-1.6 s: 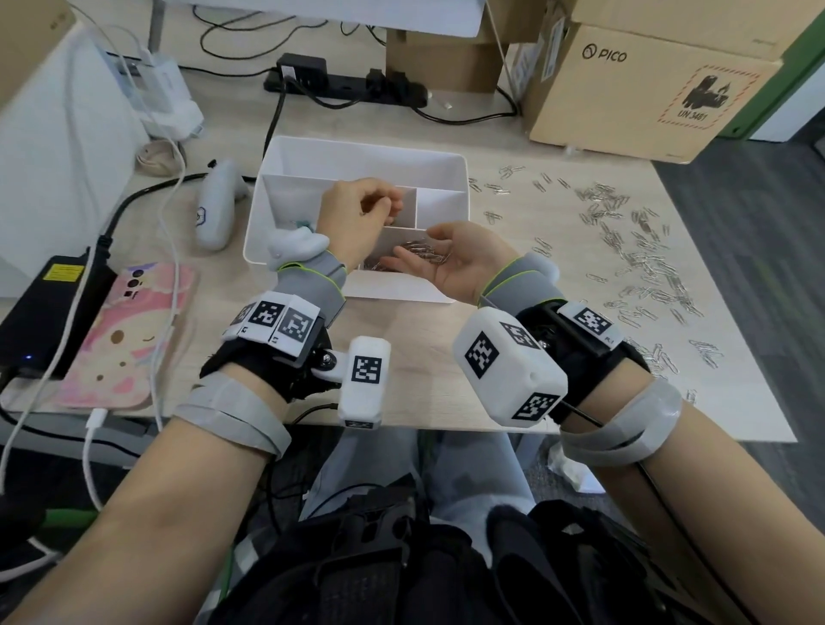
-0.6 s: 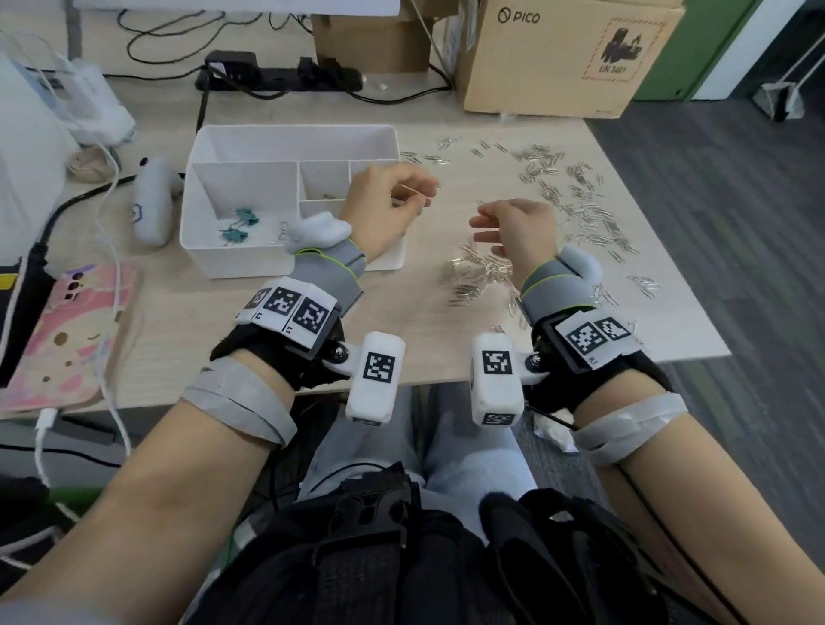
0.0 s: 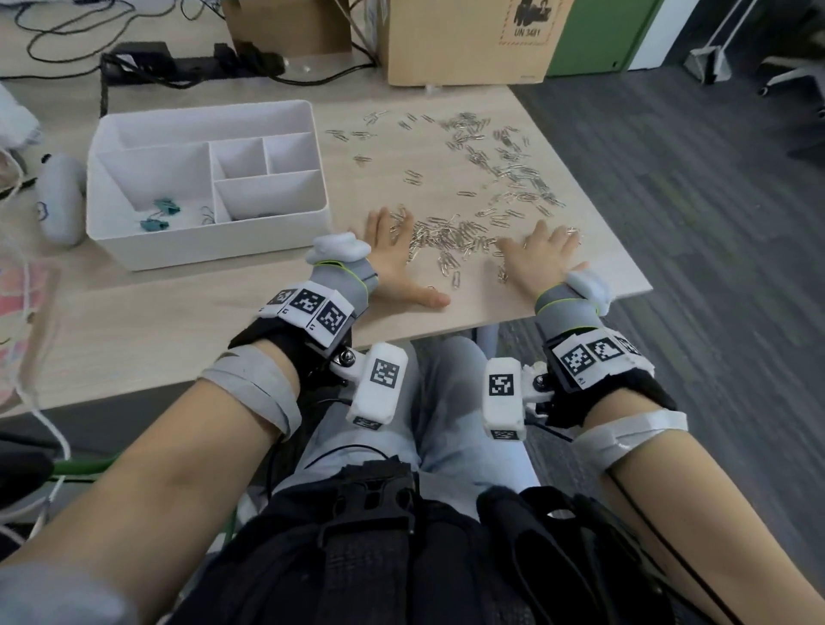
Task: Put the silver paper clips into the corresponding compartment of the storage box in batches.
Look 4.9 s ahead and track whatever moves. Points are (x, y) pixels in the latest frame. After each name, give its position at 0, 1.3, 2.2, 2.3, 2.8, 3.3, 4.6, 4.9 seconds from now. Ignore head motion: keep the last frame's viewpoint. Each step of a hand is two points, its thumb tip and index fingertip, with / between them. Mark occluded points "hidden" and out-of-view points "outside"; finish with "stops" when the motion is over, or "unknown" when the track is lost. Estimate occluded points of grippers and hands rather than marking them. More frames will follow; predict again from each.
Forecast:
bunch of silver paper clips: (451, 237) (460, 232) (469, 218) (469, 216) (488, 190) (510, 206) (514, 232) (515, 230)
left hand: (443, 303)/(407, 213) (454, 242)/(452, 211) (473, 232)/(465, 218) (472, 227)/(463, 217) (496, 188)/(494, 172) (492, 153)/(497, 148) (462, 240)/(463, 227) (462, 230)/(460, 221)
right hand: (504, 241)/(540, 225) (467, 245)/(476, 229) (491, 213)/(487, 212) (497, 207)/(491, 206) (496, 177)/(477, 181) (505, 181)/(493, 176) (517, 205)/(502, 198) (519, 206)/(501, 199)

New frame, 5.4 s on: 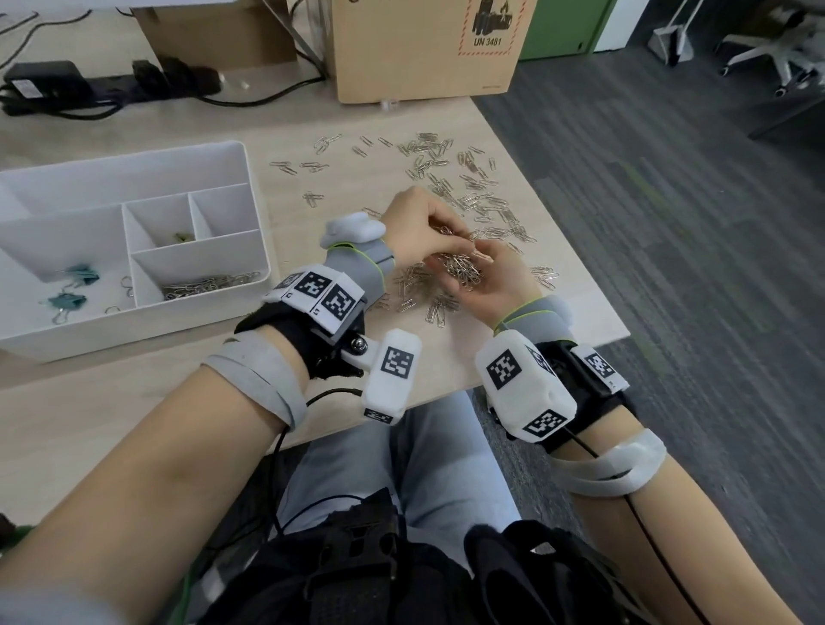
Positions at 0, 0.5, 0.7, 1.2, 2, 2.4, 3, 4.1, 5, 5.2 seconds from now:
bunch of silver paper clips: (462, 265) (481, 268) (496, 267) (508, 278) (483, 282) (479, 273) (448, 268) (224, 262) (195, 285) (195, 285)
left hand: (474, 248)/(471, 233) (492, 250)/(497, 239) (463, 223)/(481, 220) (453, 297)/(451, 288) (438, 295)/(434, 282) (433, 271)/(432, 263) (455, 252)/(461, 236) (141, 222)/(163, 209) (155, 221)/(180, 212) (177, 215)/(204, 205)
right hand: (459, 246)/(448, 244) (472, 239)/(464, 230) (489, 244)/(481, 237) (505, 258)/(493, 251) (479, 261)/(476, 256) (475, 251)/(467, 245) (435, 229)/(426, 212) (206, 245)/(181, 247) (224, 233)/(207, 249) (260, 228)/(242, 240)

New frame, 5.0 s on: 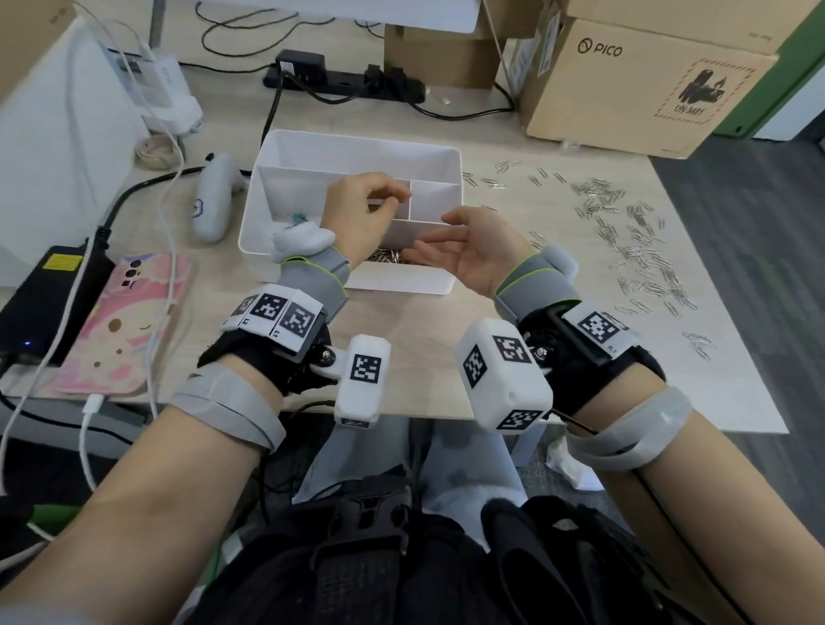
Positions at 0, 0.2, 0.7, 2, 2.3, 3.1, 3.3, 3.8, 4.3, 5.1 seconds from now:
bunch of silver paper clips: (641, 260) (641, 260) (641, 260) (570, 316) (568, 300) (547, 305) (552, 307) (572, 279) (567, 266) (566, 285)
left hand: (389, 197)/(407, 195) (412, 197)/(432, 194) (530, 298)/(537, 271) (579, 351)/(557, 301) (578, 320)/(566, 290) (576, 232)/(543, 205) (586, 222)/(556, 205) (540, 184)/(512, 165) (583, 177)/(570, 169) (592, 214)/(586, 210)
right hand: (441, 222)/(423, 230) (471, 225)/(454, 231) (625, 286)/(622, 269) (579, 346)/(606, 310) (582, 321)/(587, 299) (589, 256)/(614, 236) (586, 241)/(594, 232) (600, 222)/(622, 205) (595, 202)/(606, 178) (605, 241)/(590, 218)

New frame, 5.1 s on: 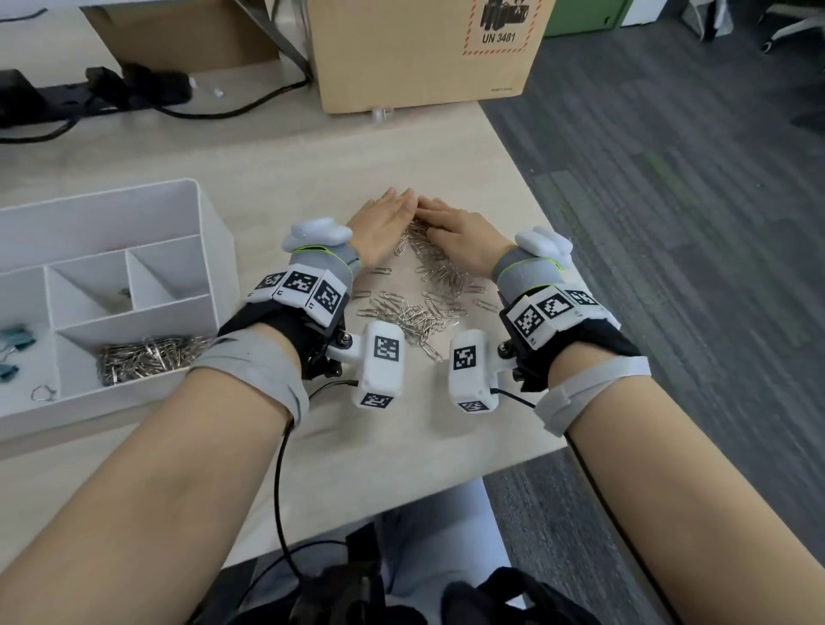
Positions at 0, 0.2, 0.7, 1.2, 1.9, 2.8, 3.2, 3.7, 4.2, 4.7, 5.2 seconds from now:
bunch of silver paper clips: (425, 281) (420, 292) (413, 314) (417, 329) (427, 316) (425, 283) (461, 290) (482, 284) (491, 306) (489, 307) (456, 292)
left hand: (411, 204)/(412, 194) (409, 223)/(413, 217) (389, 248)/(392, 243) (413, 314)/(418, 263) (435, 326)/(435, 289) (433, 278)/(427, 263) (473, 282)/(472, 270) (440, 223)/(457, 213) (458, 351)/(457, 279) (440, 308)/(439, 293) (464, 278)/(466, 260)
right hand: (435, 233)/(416, 205) (438, 260)/(416, 235) (459, 271)/(448, 248) (421, 308)/(420, 276) (466, 286)/(445, 270) (468, 258)/(442, 260) (461, 260)/(436, 254) (480, 251)/(456, 252) (494, 272)/(471, 275) (496, 272)/(474, 276) (457, 262)/(444, 259)

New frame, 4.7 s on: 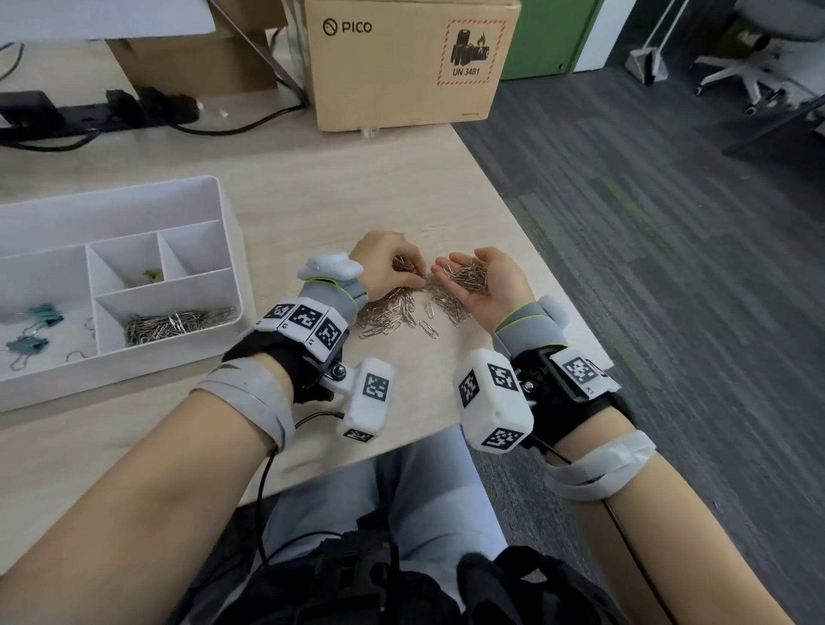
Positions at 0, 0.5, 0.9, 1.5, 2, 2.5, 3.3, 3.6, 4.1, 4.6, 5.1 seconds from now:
bunch of silver paper clips: (467, 276) (440, 264) (438, 268) (409, 262) (243, 271) (202, 291) (172, 324) stops
left hand: (425, 286)/(424, 274) (444, 255)/(446, 240) (445, 255)/(451, 239) (353, 230)/(371, 221) (146, 240)/(177, 217) (94, 275)/(146, 249) (120, 276)/(161, 253) (167, 260)/(205, 243) (340, 269)/(358, 252) (397, 282)/(394, 256) (383, 336)/(370, 271)
right hand: (471, 254)/(453, 256) (438, 245)/(427, 241) (436, 243)/(425, 235) (406, 243)/(392, 240) (228, 247)/(200, 258) (170, 273)/(180, 276) (190, 266)/(180, 278) (270, 250)/(252, 258) (436, 265)/(435, 249) (411, 297)/(419, 266) (425, 315)/(452, 279)

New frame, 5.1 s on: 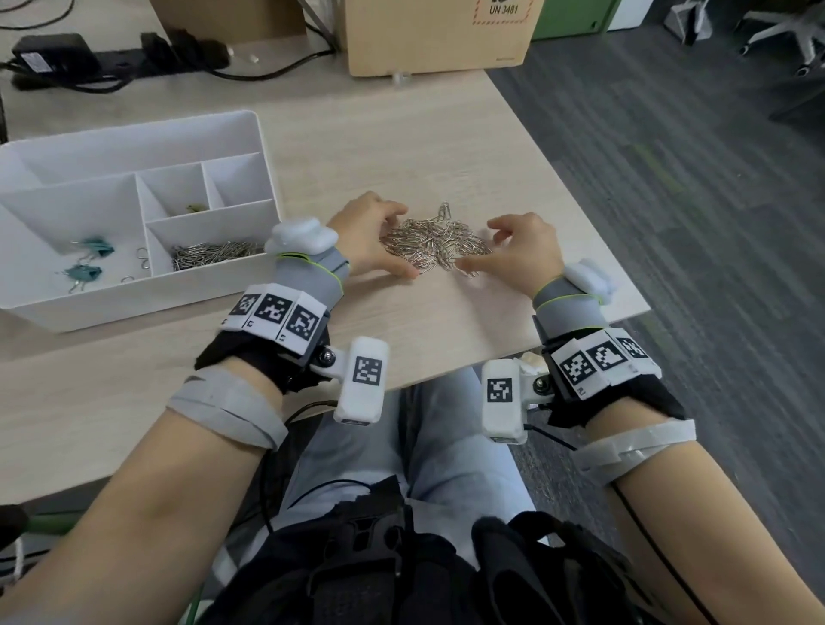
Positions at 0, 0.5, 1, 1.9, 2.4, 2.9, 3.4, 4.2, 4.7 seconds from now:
bunch of silver paper clips: (436, 241) (449, 228) (453, 218) (501, 196) (516, 216) (517, 225) (522, 224) (517, 203) (500, 211)
left hand: (418, 276)/(405, 214) (468, 269)/(448, 224) (449, 239)/(442, 224) (501, 223)/(504, 206) (480, 243)/(470, 205) (475, 254)/(470, 228) (465, 237)/(457, 223) (506, 222)/(508, 204) (449, 177)/(463, 169)
right hand: (459, 257)/(487, 224) (454, 251)/(459, 230) (460, 233)/(459, 224) (481, 204)/(469, 188) (504, 212)/(488, 214) (508, 213)/(490, 211) (515, 211)/(497, 205) (486, 201)/(483, 187) (488, 198)/(477, 190)

